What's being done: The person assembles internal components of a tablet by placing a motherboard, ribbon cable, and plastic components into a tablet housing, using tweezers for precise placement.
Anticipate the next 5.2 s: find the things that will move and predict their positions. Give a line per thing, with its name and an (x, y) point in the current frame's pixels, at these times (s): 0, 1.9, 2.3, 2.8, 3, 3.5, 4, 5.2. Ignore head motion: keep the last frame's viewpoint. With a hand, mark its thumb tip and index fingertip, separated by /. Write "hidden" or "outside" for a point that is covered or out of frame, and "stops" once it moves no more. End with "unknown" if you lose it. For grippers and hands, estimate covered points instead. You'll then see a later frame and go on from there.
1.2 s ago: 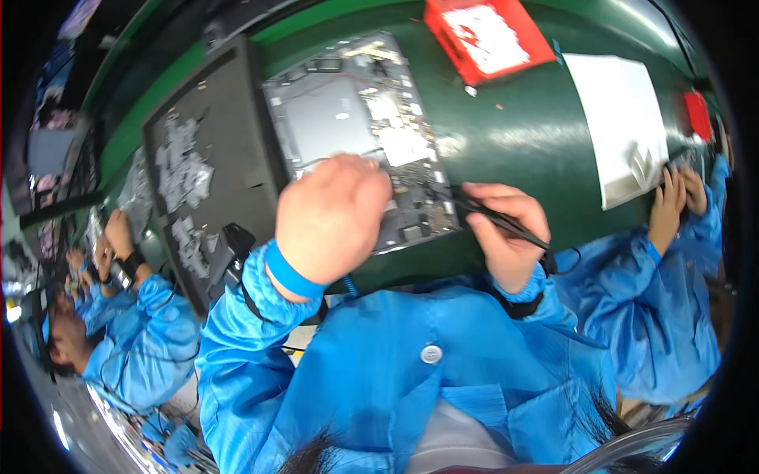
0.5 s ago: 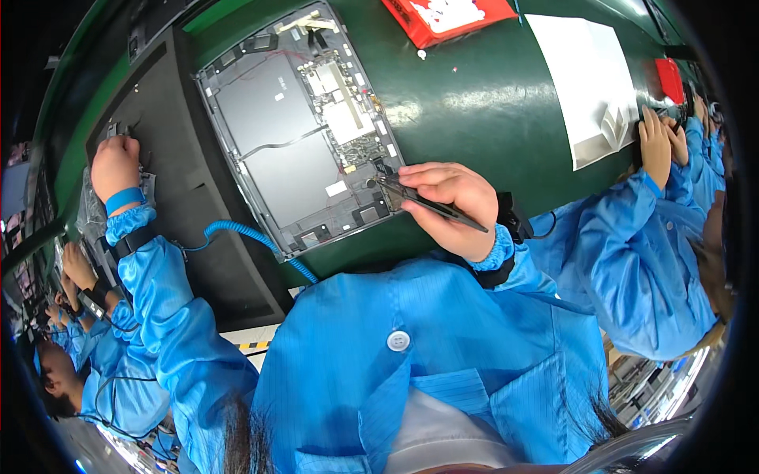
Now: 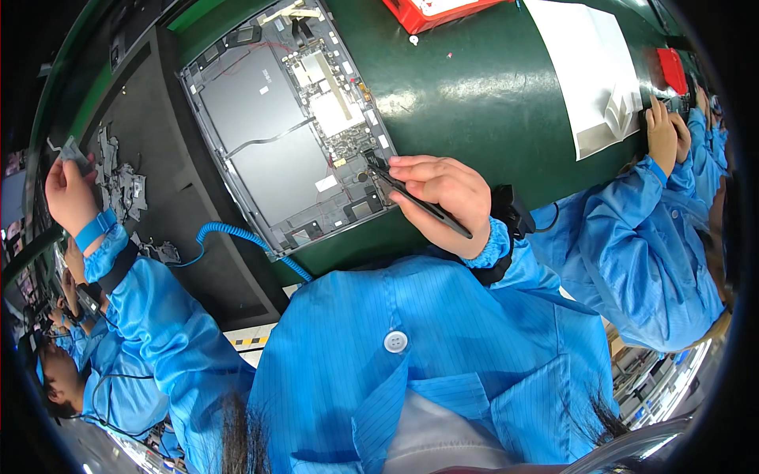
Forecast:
black tweezers: hidden (393, 111) (394, 114) (431, 85) (433, 88) (440, 88) (439, 84) (431, 98)
gray plate with ribbon cable: (74, 155) (285, 25) (285, 26) (298, 22) (302, 22) (316, 28) (315, 29) (314, 34)
left hand: (69, 159)/(69, 155) (281, 25)/(283, 6) (283, 27)/(286, 7) (298, 23)/(304, 4) (304, 22)/(307, 2) (307, 36)/(304, 11) (305, 36)/(302, 11) (313, 47)/(305, 19)

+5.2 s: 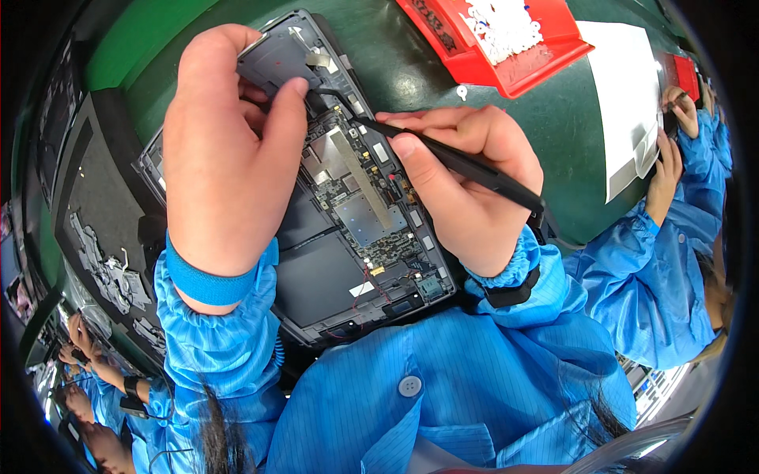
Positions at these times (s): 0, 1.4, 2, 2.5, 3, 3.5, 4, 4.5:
black tweezers: (453, 159) (429, 184) (431, 179) (444, 173) (443, 150) (450, 144) (453, 141) (447, 154)
gray plate with ribbon cable: (280, 64) (293, 49) (286, 53) (311, 43) (271, 42) (253, 45) (253, 45) (290, 57)
left hand: (281, 84)/(263, 44) (316, 112)/(279, 28) (316, 115)/(273, 28) (297, 65)/(269, 30) (269, 56)/(270, 24) (252, 61)/(258, 26) (250, 58)/(263, 30) (280, 73)/(269, 41)
right hand: (393, 145)/(425, 146) (375, 162)/(410, 160) (375, 164)/(411, 156) (389, 158)/(425, 157) (392, 141)/(424, 141) (398, 144)/(431, 129) (406, 141)/(435, 130) (383, 141)/(414, 131)

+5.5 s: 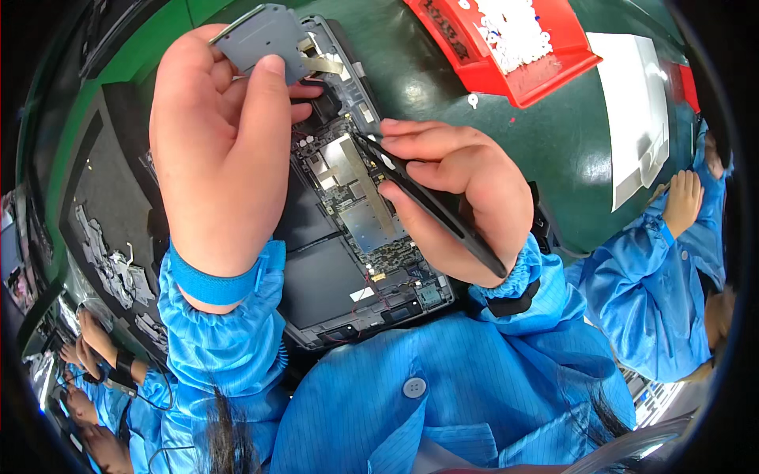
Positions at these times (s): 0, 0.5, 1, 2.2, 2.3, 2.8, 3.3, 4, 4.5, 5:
black tweezers: (429, 204) (474, 156) (468, 145) (447, 179) (422, 184) (452, 180) (451, 183) (475, 142) (472, 147) (462, 165)
gray plate with ribbon cable: (262, 43) (275, 38) (270, 42) (284, 67) (257, 72) (301, 53) (301, 53) (270, 41) (286, 43) (300, 53)
left hand: (271, 54)/(264, 26) (283, 47)/(280, 21) (277, 52)/(278, 28) (292, 83)/(275, 54) (266, 88)/(251, 60) (306, 71)/(293, 42) (305, 72)/(292, 44) (277, 56)/(271, 22) (297, 60)/(290, 26) (307, 69)/(290, 38)
right hand: (385, 188)/(414, 168) (425, 164)/(457, 136) (431, 146)/(454, 132) (390, 160)/(428, 166) (365, 163)/(400, 169) (407, 156)/(441, 163) (395, 163)/(432, 160) (443, 145)/(464, 129) (424, 143)/(451, 135) (413, 146)/(437, 147)

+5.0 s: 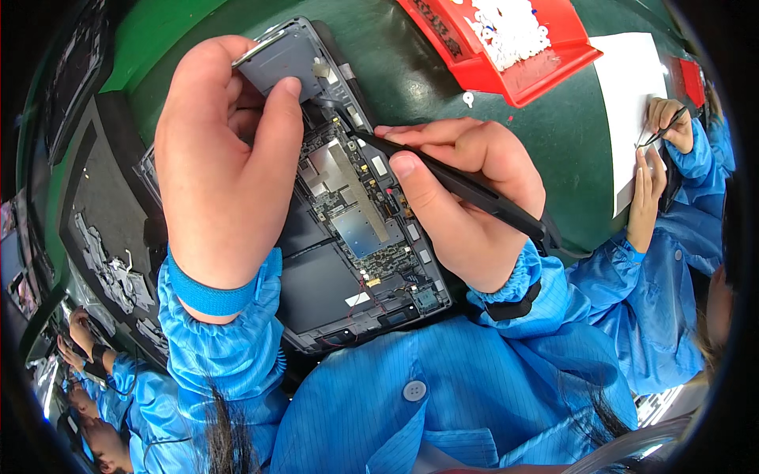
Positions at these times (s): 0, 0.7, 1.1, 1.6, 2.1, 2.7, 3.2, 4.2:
black tweezers: (452, 180) (450, 185) (428, 206) (409, 221) (412, 248) (410, 244) (435, 237) (431, 222)
gray plate with ribbon cable: (279, 64) (284, 64) (286, 67) (288, 72) (295, 80) (310, 80) (308, 79) (320, 84)
right hand: (401, 159)/(426, 161) (391, 163)/(429, 166) (380, 175)/(415, 178) (373, 187)/(402, 190) (380, 213)/(410, 219) (384, 212)/(419, 226) (391, 207)/(435, 214) (387, 195)/(421, 201)

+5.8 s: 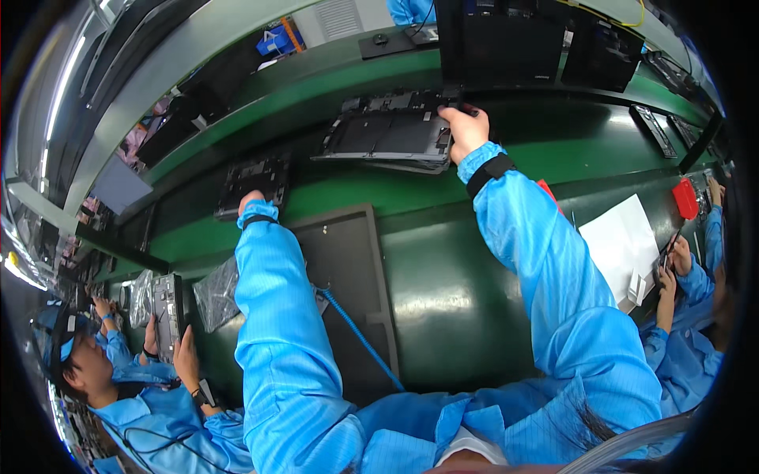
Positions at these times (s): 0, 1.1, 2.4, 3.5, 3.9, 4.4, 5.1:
black tweezers: hidden hidden hidden (530, 274) (490, 339) (506, 331) (504, 344)
open tablet housing with motherboard: (389, 133) (403, 145) (403, 145) hidden hidden hidden hidden
open tablet housing with motherboard: (254, 185) (215, 189) (428, 264) (421, 292) (430, 293) stops
open tablet housing with motherboard: hidden (287, 184) (380, 123) hidden hidden hidden hidden
left hand: (220, 225)/(217, 225) (204, 212)/(207, 205) (361, 328)/(344, 314) (399, 213)/(387, 217) (444, 303)/(462, 301) (469, 322)/(477, 312) (465, 331)/(468, 322)
right hand: (402, 104)/(420, 98) (312, 144)/(321, 141) (425, 111)/(426, 110) (517, 273)/(525, 263) (483, 334)/(480, 326) (488, 327)/(496, 319) (487, 331)/(488, 325)

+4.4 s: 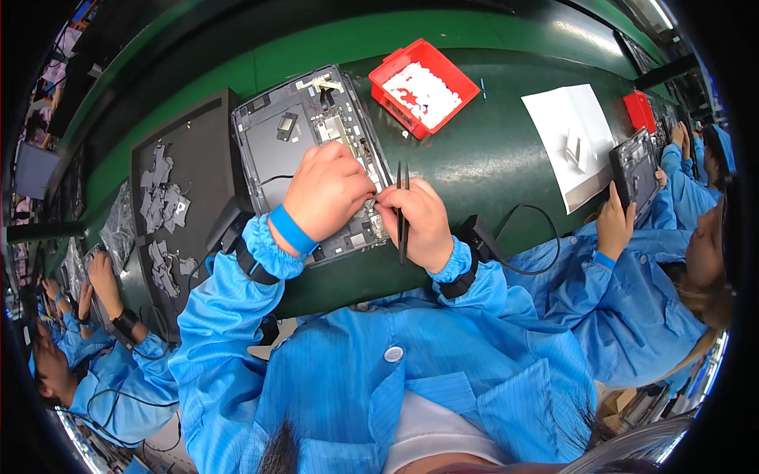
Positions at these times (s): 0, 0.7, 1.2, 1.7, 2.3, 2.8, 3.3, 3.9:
black tweezers: (402, 213) (400, 229) (441, 116) (452, 173) (414, 208) (413, 218) (413, 225) (406, 233)
left hand: (360, 198)/(368, 188) (353, 209)/(355, 198) (356, 207)/(358, 198) (348, 210)/(353, 201) (349, 214)/(353, 203) (353, 231)/(363, 216) (363, 242)/(371, 227) (358, 246)/(362, 234)
right hand: (382, 206)/(386, 197) (380, 211)/(379, 203) (431, 107)/(434, 100) (418, 176)/(424, 158) (395, 219)/(400, 203) (392, 220)/(403, 210) (394, 227)/(408, 219) (387, 230)/(401, 222)

